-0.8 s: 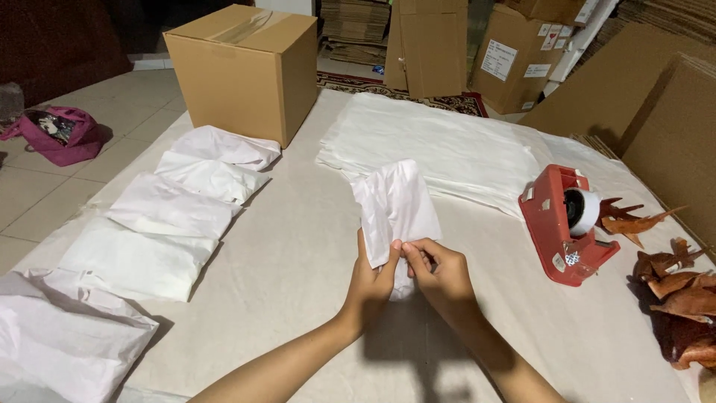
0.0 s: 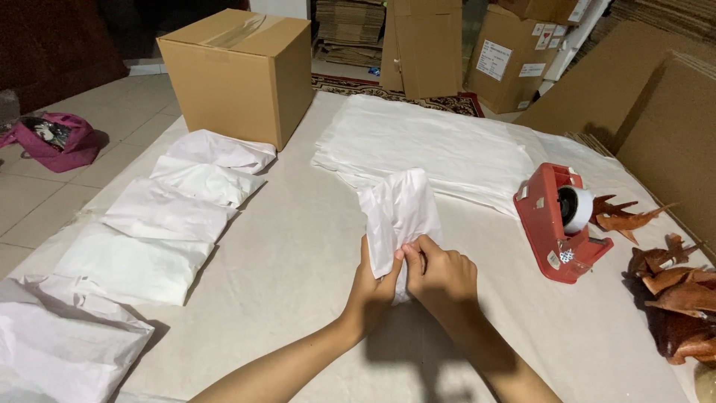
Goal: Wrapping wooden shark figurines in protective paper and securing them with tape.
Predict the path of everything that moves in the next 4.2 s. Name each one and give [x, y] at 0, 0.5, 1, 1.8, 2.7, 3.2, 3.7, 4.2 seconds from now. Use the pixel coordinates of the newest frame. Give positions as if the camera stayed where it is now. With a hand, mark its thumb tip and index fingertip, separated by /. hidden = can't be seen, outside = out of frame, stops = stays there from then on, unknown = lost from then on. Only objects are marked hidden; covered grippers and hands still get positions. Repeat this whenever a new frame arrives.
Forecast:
white paper-wrapped figurine: [401, 232] [392, 227] [385, 229] [394, 235] [373, 210] [434, 218] [407, 231] [404, 239]
left hand: [401, 252]/[393, 236] [389, 244]/[384, 226] [393, 235]/[374, 218] [400, 242]/[380, 215] [387, 239]/[368, 214] [386, 245]/[382, 208] [395, 240]/[390, 229] [391, 243]/[386, 240]
right hand: [411, 249]/[417, 258] [404, 244]/[433, 274] [409, 243]/[431, 231] [394, 251]/[409, 234] [382, 277]/[392, 234] [410, 238]/[419, 239] [403, 241]/[402, 236] [428, 242]/[428, 229]

